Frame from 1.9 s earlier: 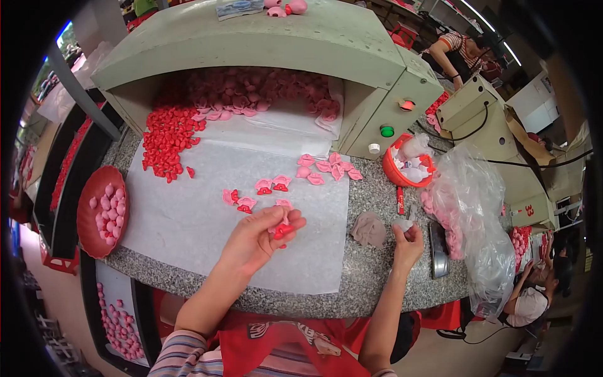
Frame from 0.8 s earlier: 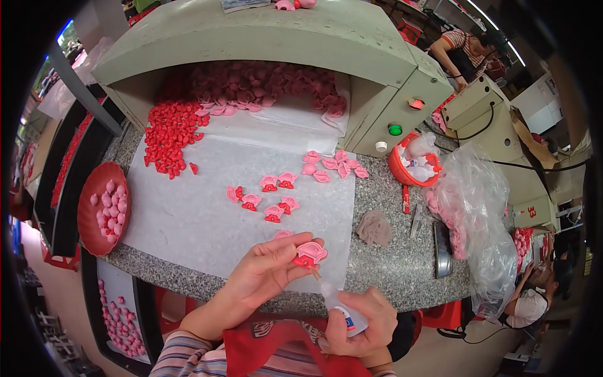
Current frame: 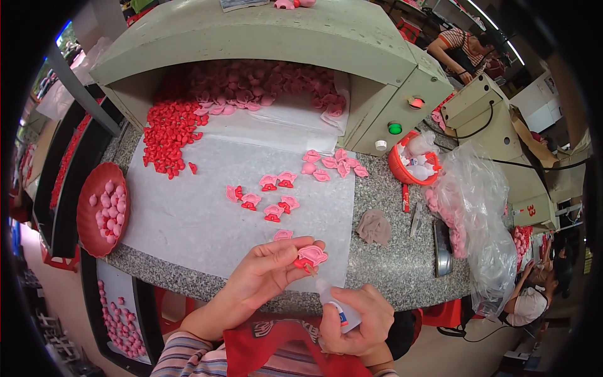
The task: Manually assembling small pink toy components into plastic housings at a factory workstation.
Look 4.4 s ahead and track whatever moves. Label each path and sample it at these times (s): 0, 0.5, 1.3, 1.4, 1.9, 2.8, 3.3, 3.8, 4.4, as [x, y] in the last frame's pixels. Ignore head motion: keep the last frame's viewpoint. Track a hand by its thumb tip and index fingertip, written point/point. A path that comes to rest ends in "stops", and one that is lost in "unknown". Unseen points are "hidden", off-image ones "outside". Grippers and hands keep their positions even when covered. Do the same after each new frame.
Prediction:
pink toy body half with red feet: [310, 257] [310, 257] [310, 257] [310, 258] [308, 257] [301, 254] [297, 251] stops
small white glue bottle: [339, 308] [339, 308] [341, 307] [340, 307] [346, 304] [349, 303] [351, 301] [347, 301] [342, 304]
right hand: [329, 302]/[341, 289] [328, 301]/[340, 288] [331, 299]/[341, 286] [331, 298]/[341, 285] [336, 295]/[348, 284] [342, 297]/[352, 285] [343, 296]/[353, 285] [341, 295]/[350, 284] [334, 297]/[345, 284]

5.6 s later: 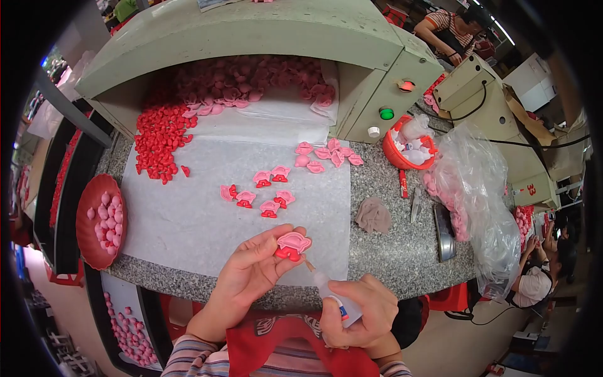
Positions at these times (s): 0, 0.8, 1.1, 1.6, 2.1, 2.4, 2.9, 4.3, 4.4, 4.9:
small white glue bottle: [339, 302] [332, 308] [331, 308] [330, 306] [329, 305] [332, 306] [406, 204] stops
rounded pink toy shell half: [316, 167] [316, 167] [316, 167] [316, 167] [316, 167] [316, 167] [316, 167] [323, 240] [306, 255] [301, 261]
left hand: [271, 239]/[289, 225] [272, 243]/[291, 226] [273, 242]/[292, 226] [275, 244]/[294, 229] [275, 244]/[295, 230] [278, 243]/[297, 228] [274, 241]/[291, 226] [271, 240]/[287, 226] [275, 244]/[291, 228] [286, 262]/[296, 242]
right hand: [330, 297]/[338, 282] [326, 304]/[330, 291] [326, 303]/[330, 290] [324, 302]/[328, 289] [323, 301]/[327, 288] [326, 302]/[331, 287] [401, 208]/[407, 201] [323, 249]/[330, 229] [311, 265]/[318, 245] [305, 272]/[312, 256]

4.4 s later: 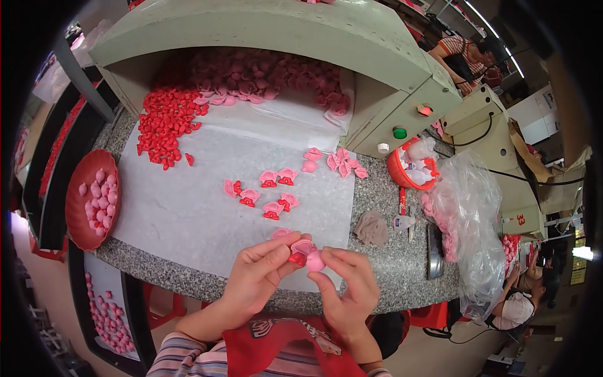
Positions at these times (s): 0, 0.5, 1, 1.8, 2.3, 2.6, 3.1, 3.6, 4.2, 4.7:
pink toy body half with red feet: [301, 252] [308, 259] [309, 260] [313, 261] [320, 266] [322, 269] [322, 272] [318, 273] [315, 277] [314, 279]
rounded pink toy shell half: [316, 261] [311, 266] [313, 268] [317, 267] [324, 272] [324, 274] [325, 277] [321, 277] [319, 280] [318, 282]
left hand: [284, 247]/[299, 232] [294, 266]/[307, 247] [295, 271]/[312, 251] [302, 273]/[316, 251] [306, 276]/[322, 259] [308, 279]/[322, 262] [311, 281]/[322, 265] [307, 281]/[318, 266] [301, 284]/[315, 274] [299, 285]/[314, 277]
right hand: [317, 271]/[328, 252] [310, 278]/[321, 263] [309, 278]/[320, 266] [310, 275]/[323, 267] [316, 276]/[327, 272] [317, 279]/[327, 274] [318, 280]/[326, 278] [312, 286]/[323, 281] [314, 297]/[321, 263] [312, 296]/[318, 264]

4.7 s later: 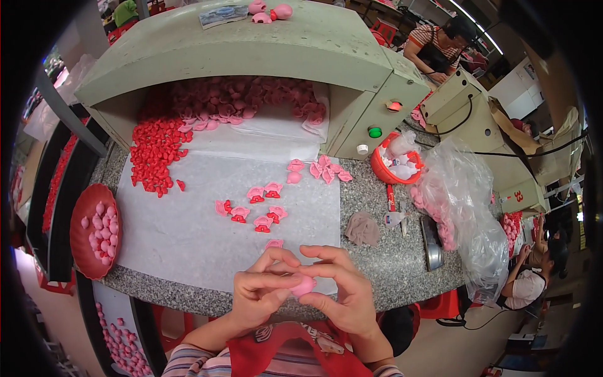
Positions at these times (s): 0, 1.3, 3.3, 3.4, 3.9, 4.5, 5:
pink toy body half with red feet: [301, 284] [293, 281] [309, 268] [311, 274] [320, 272] [307, 284] [307, 276]
rounded pink toy shell half: [303, 286] [295, 282] [313, 265] [315, 271] [319, 267] [303, 282] [302, 276]
left hand: [289, 290]/[299, 282] [278, 284]/[286, 276] [296, 269]/[308, 252] [294, 273]/[308, 259] [308, 277]/[319, 256] [302, 297]/[306, 276] [303, 299]/[305, 265]
right hand: [301, 299]/[302, 269] [293, 294]/[300, 268] [322, 266]/[320, 261] [328, 267]/[317, 263] [327, 265]/[322, 250] [302, 292]/[312, 274] [306, 292]/[309, 265]

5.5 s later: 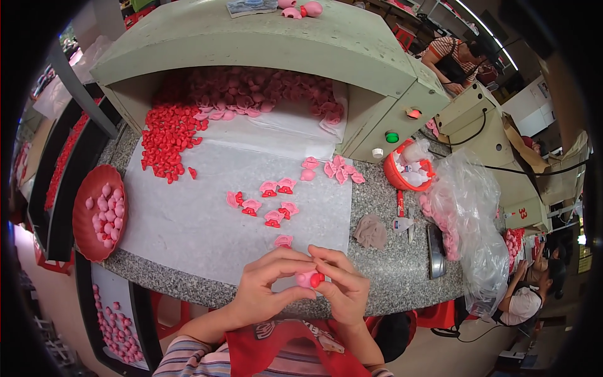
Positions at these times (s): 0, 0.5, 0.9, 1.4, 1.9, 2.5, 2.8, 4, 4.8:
pink toy body half with red feet: [310, 279] [308, 286] [301, 283] [297, 284] [300, 272] [293, 255] [294, 247] hidden [298, 279]
rounded pink toy shell half: [305, 279] [302, 287] [299, 279] [296, 277] [299, 273] [293, 262] [294, 250] hidden [303, 283]
grey-brown wiping cloth: [370, 231] [370, 231] [370, 231] [370, 231] [370, 231] [370, 231] [367, 233] [310, 253] [345, 203]
left hand: [307, 291]/[311, 266] [308, 293]/[310, 276] [297, 294]/[304, 272] [295, 295]/[306, 272] [297, 281]/[308, 258] [267, 247]/[301, 245] [272, 235]/[301, 242] [297, 254]/[316, 252] [299, 301]/[306, 273]
right hand: [313, 286]/[314, 261] [286, 309]/[298, 256] [286, 305]/[312, 277] [299, 290]/[310, 279] [299, 280]/[313, 265] [297, 282]/[320, 270] [358, 246]/[363, 241] [317, 272]/[323, 262] [306, 291]/[316, 285]

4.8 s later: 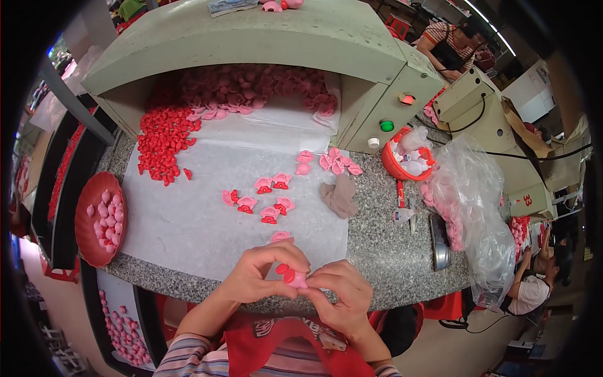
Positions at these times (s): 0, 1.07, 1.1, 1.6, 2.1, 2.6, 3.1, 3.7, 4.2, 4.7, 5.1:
pink toy body half with red feet: [293, 276] [290, 259] [290, 259] [276, 249] [260, 238] [298, 266] [296, 267] [288, 285] [287, 302] [274, 301] [276, 268]
rounded pink toy shell half: [299, 280] [292, 262] [292, 262] [278, 252] [264, 240] [303, 267] [300, 269] [292, 287] [288, 305] [273, 305] [275, 272]
grey-brown wiping cloth: [339, 196] [339, 201] [338, 202] [285, 268] [342, 245] [342, 245] [342, 245] [342, 245] [342, 245] [331, 251] [333, 232]
left hand: [295, 298]/[301, 270] [280, 261]/[298, 255] [280, 261]/[298, 255] [280, 280]/[295, 260] [254, 239]/[263, 235] [309, 274]/[303, 257] [303, 280]/[307, 261] [296, 303]/[299, 283] [267, 297]/[288, 306] [263, 290]/[286, 308] [259, 258]/[272, 278]
right hand: [303, 288]/[312, 282] [345, 211]/[349, 206] [344, 213]/[348, 207] [298, 279]/[301, 266] [366, 262]/[372, 250] [406, 214]/[413, 204] [410, 216]/[418, 216] [426, 244]/[427, 241] [313, 315]/[312, 297] [330, 251]/[336, 249] [284, 276]/[284, 271]

